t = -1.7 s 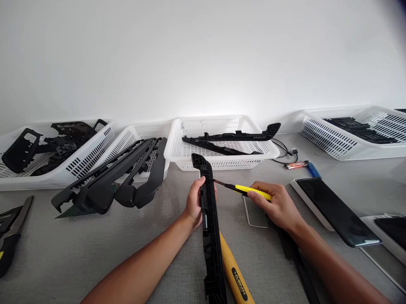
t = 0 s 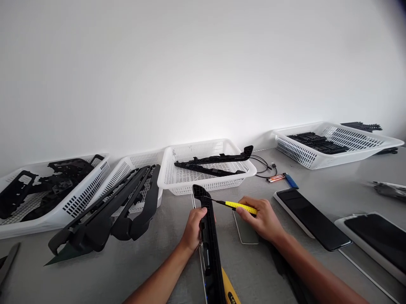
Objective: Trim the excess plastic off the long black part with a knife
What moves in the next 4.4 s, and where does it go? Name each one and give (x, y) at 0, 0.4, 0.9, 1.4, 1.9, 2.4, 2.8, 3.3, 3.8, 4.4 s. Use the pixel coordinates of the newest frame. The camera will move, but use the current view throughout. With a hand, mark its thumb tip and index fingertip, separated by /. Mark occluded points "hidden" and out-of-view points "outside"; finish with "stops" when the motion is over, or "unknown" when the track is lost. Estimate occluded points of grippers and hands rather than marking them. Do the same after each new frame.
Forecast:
long black plastic part: (211, 252) (209, 253) (211, 256) (210, 256) (212, 256) (217, 259) stops
left hand: (206, 206)/(213, 225) (200, 200)/(217, 222) (203, 201)/(217, 221) (201, 201)/(216, 222) (208, 202)/(219, 225) (213, 206)/(224, 228) (211, 205)/(223, 228) (216, 206)/(223, 229) (222, 211)/(221, 228) (221, 209)/(220, 227)
right hand: (234, 207)/(239, 215) (235, 206)/(242, 214) (236, 205)/(246, 214) (238, 203)/(246, 212) (238, 203)/(245, 213) (235, 205)/(242, 215) (237, 203)/(242, 213) (236, 207)/(240, 214) (238, 204)/(238, 199) (239, 202)/(244, 201)

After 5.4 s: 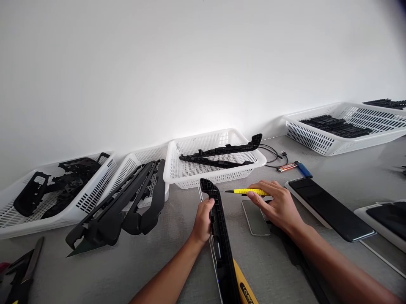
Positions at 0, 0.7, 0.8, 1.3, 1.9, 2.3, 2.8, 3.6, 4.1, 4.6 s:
right hand: (246, 191)/(248, 194) (250, 188)/(252, 193) (250, 187)/(252, 191) (251, 186)/(253, 187) (251, 186)/(252, 188) (250, 187)/(252, 189) stops

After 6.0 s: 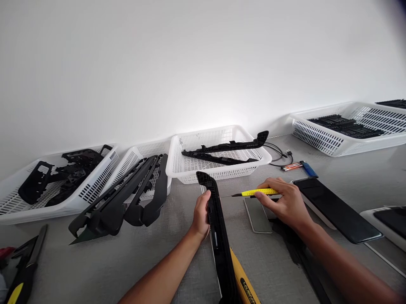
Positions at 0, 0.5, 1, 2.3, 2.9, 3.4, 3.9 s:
yellow and black knife: (251, 193) (248, 190) (237, 198) (238, 199) (237, 201) stops
right hand: (255, 190)/(260, 197) (252, 188)/(254, 193) (238, 208)/(228, 191) (242, 206)/(230, 190) (248, 213)/(229, 193) (246, 214)/(227, 194) (246, 213)/(226, 194)

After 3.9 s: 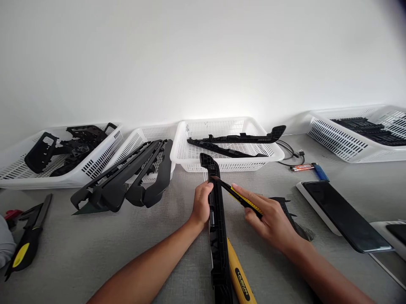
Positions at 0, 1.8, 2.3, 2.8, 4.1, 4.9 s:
long black plastic part: (218, 224) (218, 218) (219, 218) (220, 218) (221, 209) (223, 206)
yellow and black knife: (239, 196) (243, 195) (245, 192) stops
right hand: (248, 207)/(230, 186) (253, 204)/(235, 185) (254, 203)/(237, 185) (255, 201)/(240, 189) stops

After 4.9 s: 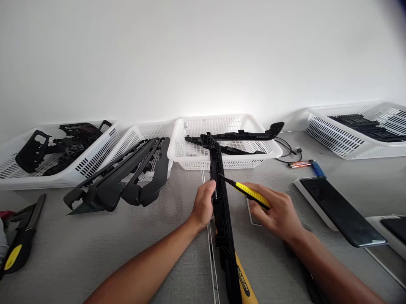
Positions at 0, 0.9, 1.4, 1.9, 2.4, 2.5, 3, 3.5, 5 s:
long black plastic part: (221, 203) (217, 202) (215, 200) (218, 193) (219, 192) (218, 191) (218, 191) (218, 191) (219, 185)
left hand: (215, 178)/(213, 194) (209, 176)/(209, 194) (206, 175)/(210, 192) (213, 179)/(214, 193) (218, 182)/(219, 191) (218, 183)/(220, 188) (220, 181)/(220, 190) (219, 185)/(218, 190) (222, 184)/(221, 187)

